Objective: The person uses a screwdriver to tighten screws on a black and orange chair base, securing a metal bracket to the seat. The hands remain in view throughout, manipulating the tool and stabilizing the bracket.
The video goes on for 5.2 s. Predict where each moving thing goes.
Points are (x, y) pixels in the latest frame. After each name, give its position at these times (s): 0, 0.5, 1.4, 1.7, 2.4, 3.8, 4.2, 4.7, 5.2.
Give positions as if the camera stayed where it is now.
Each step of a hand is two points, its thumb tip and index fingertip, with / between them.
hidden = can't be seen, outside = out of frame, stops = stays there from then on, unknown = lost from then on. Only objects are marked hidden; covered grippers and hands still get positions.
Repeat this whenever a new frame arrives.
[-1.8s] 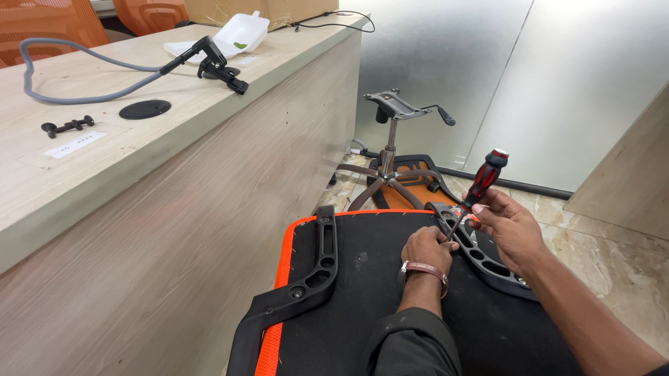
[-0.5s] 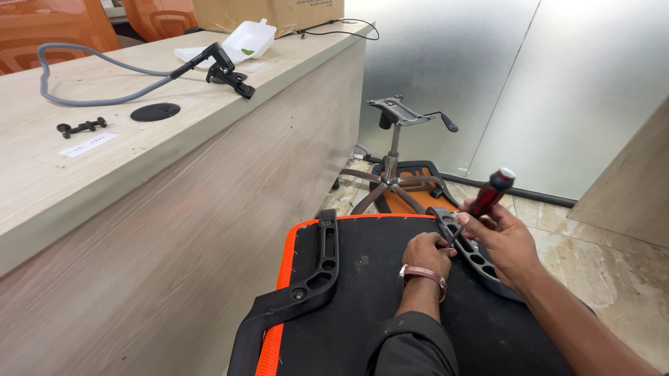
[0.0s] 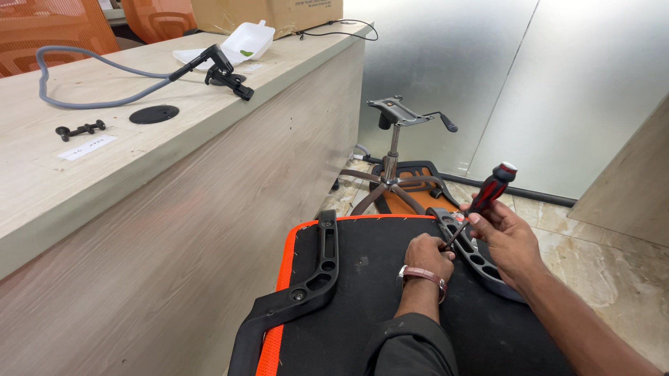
red and black screwdriver: (482, 202) (490, 206) (512, 206) (511, 207) (505, 206) (467, 198) (469, 198) (467, 197) (480, 200)
right hand: (472, 217)/(472, 200) (475, 221)/(480, 201) (501, 213)/(505, 205) (500, 213)/(501, 205) (497, 210)/(499, 201) (455, 215)/(460, 194) (459, 213)/(460, 190) (451, 214)/(458, 196) (468, 210)/(467, 194)

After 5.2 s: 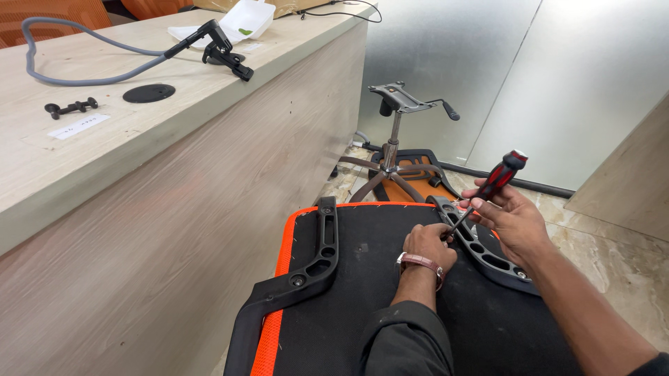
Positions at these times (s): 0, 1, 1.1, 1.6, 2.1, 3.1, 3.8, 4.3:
left hand: (447, 247)/(450, 236) (447, 244)/(452, 233) (447, 244)/(452, 233) (448, 245)/(452, 232) (447, 246)/(450, 232) (453, 238)/(453, 236) stops
right hand: (475, 200)/(475, 185) (480, 202)/(480, 185) (482, 206)/(482, 181) (480, 206)/(478, 185) (471, 205)/(475, 194) (459, 213)/(470, 202) (486, 206)/(483, 185) (469, 206)/(470, 197)

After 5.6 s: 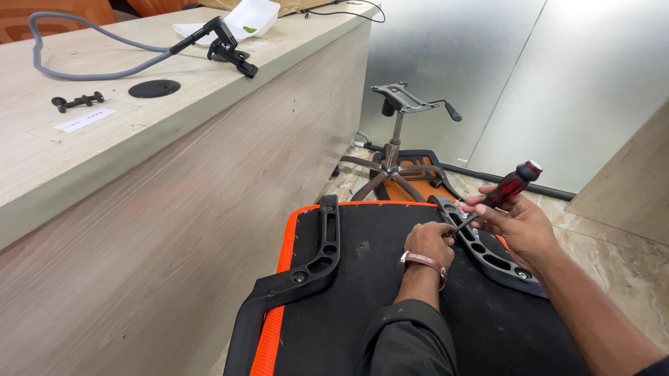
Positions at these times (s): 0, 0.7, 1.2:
right hand: (480, 207)/(479, 191) (463, 211)/(468, 200) (469, 205)/(477, 190)

